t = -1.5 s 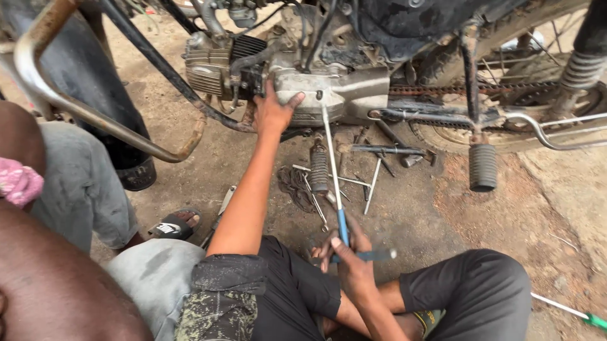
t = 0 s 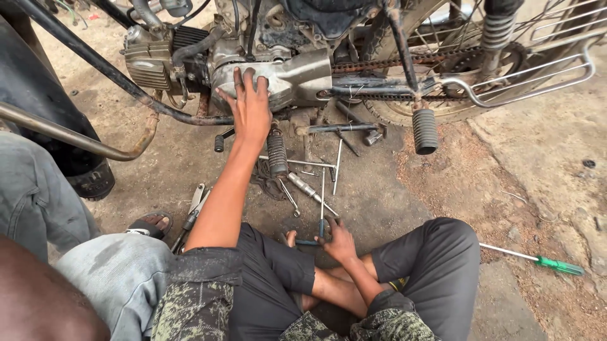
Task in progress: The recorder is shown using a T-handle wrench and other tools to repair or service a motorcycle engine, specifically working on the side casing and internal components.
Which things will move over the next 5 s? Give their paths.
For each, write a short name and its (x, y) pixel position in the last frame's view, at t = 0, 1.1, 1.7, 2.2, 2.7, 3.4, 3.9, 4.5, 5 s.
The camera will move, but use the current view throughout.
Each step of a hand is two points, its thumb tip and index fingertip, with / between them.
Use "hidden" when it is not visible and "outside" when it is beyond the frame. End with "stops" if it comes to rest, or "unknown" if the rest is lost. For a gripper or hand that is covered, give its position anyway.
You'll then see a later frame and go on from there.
thin black rubber hose: (196, 12) (196, 12) (196, 12) (196, 12) (196, 12) (196, 12) (196, 12) (196, 12) (216, 48)
left hand: (261, 96)/(262, 84) (286, 112)/(273, 64) (298, 94)/(278, 60) (296, 94)/(278, 66) (301, 98)/(283, 68) (299, 97)/(281, 66) (286, 125)/(278, 80) (291, 140)/(273, 123) (298, 132)/(280, 121)
right hand: (316, 240)/(327, 214) (315, 239)/(321, 227) (317, 229)/(320, 225) (320, 208)/(320, 206) (320, 189)/(319, 184) (316, 226)/(313, 203) (315, 187)/(314, 181) (257, 63)/(260, 55) outside/(258, 15)

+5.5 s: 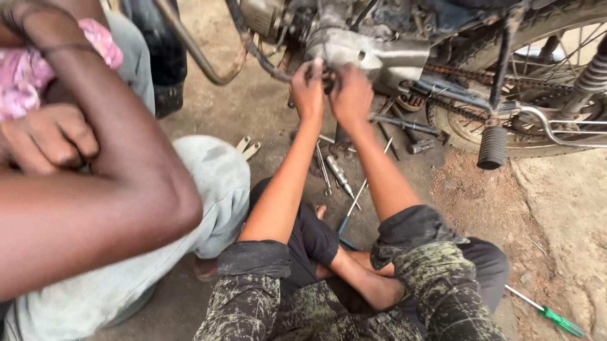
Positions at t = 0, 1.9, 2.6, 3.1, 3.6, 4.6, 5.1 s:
thin black rubber hose: (324, 43) hidden hidden (318, 12) (319, 10) outside outside

